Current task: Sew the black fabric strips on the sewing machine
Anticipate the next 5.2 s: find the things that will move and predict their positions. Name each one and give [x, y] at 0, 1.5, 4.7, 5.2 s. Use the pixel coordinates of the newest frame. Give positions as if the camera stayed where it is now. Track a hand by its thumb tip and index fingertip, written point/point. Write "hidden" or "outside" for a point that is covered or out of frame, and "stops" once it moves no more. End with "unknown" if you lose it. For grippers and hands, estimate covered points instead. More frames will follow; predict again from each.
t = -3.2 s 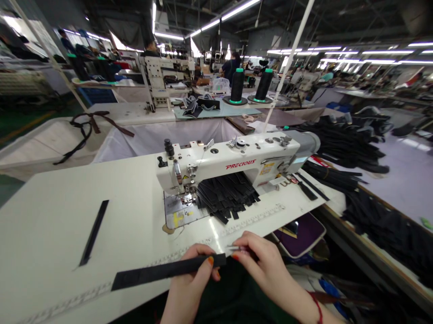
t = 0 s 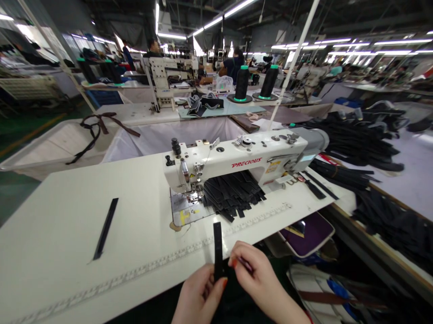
black fabric strip: [219, 265] [211, 265] [165, 218] [165, 218]
thread snips: [244, 263] [247, 247] hidden [287, 193]
left hand: [226, 277]/[226, 281] [210, 262]/[219, 284] unknown
right hand: [233, 264]/[234, 272] [231, 249]/[228, 254] unknown

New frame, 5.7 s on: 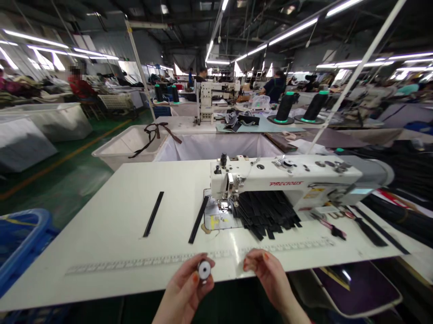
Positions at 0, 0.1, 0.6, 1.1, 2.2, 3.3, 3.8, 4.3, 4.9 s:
metal bobbin case: hidden [212, 266] [239, 257] [225, 243] [289, 170] [283, 183] [280, 189] [278, 177] [281, 167]
empty metal bobbin: hidden [213, 265] [241, 257] [295, 232] [309, 215] [286, 160] stops
right hand: [264, 255]/[250, 258] [259, 253]/[245, 256] [243, 260]/[229, 249] [293, 235]/[292, 227] [312, 217]/[311, 208] [300, 174]/[296, 178] [289, 153]/[286, 157] [285, 155]/[283, 158] [288, 155]/[288, 159]

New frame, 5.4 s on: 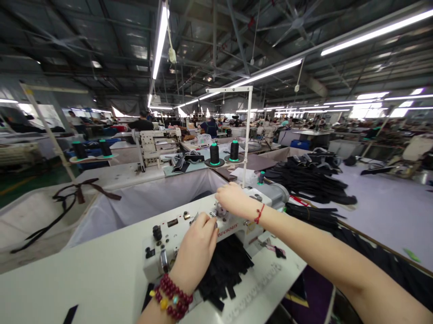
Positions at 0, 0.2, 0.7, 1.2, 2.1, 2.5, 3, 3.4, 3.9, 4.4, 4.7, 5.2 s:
thread snips: [275, 249] [275, 249] [275, 249] [275, 249] [275, 249] [275, 249] [275, 249] [275, 249] [275, 249] [275, 249] [275, 249] [256, 235]
left hand: [214, 232]/[219, 231] [218, 234]/[222, 234] [215, 231]/[219, 232] [222, 234]/[225, 234] [214, 238]/[217, 241] [214, 239]/[218, 242] [213, 239]/[218, 242] [214, 239]/[219, 240] [212, 239]/[217, 239] [215, 237]/[218, 237] [217, 238]/[220, 236] [221, 235]/[222, 231]
right hand: [220, 206]/[220, 208] [221, 203]/[222, 205] [221, 205]/[223, 207] [233, 211]/[233, 211] [228, 206]/[229, 211] [227, 204]/[228, 207] [221, 207]/[222, 208] [221, 210]/[222, 212] [228, 208]/[226, 212] [246, 178]/[244, 178] [250, 177]/[248, 175] [275, 249]/[270, 251]

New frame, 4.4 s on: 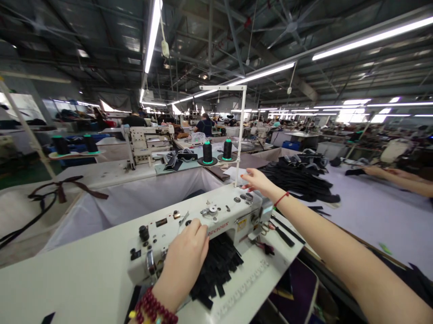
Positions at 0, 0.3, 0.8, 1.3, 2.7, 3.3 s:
thread snips: [264, 246] [264, 246] [245, 231] [226, 218] [257, 259] [257, 259]
metal bobbin case: hidden hidden [207, 232] [208, 232] outside outside
left hand: [204, 237]/[207, 236] [206, 237]/[209, 235] [210, 233]/[211, 230] [211, 232]/[214, 229] outside outside
right hand: [237, 177]/[235, 176] [241, 176]/[239, 174] [264, 246]/[259, 248] [225, 219]/[223, 215] outside outside

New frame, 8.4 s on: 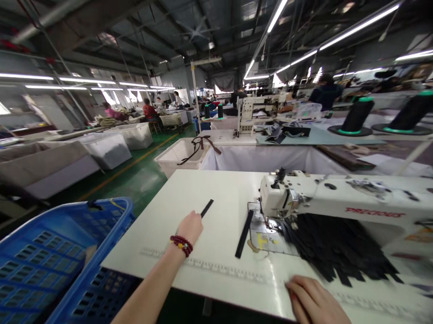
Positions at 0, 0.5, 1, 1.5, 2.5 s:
black fabric strip: [202, 214] [265, 271] [318, 305] [323, 318] [309, 307]
left hand: [205, 219]/[202, 218] [257, 286]/[265, 289] [312, 300]/outside [320, 306]/outside [310, 293]/[324, 301]

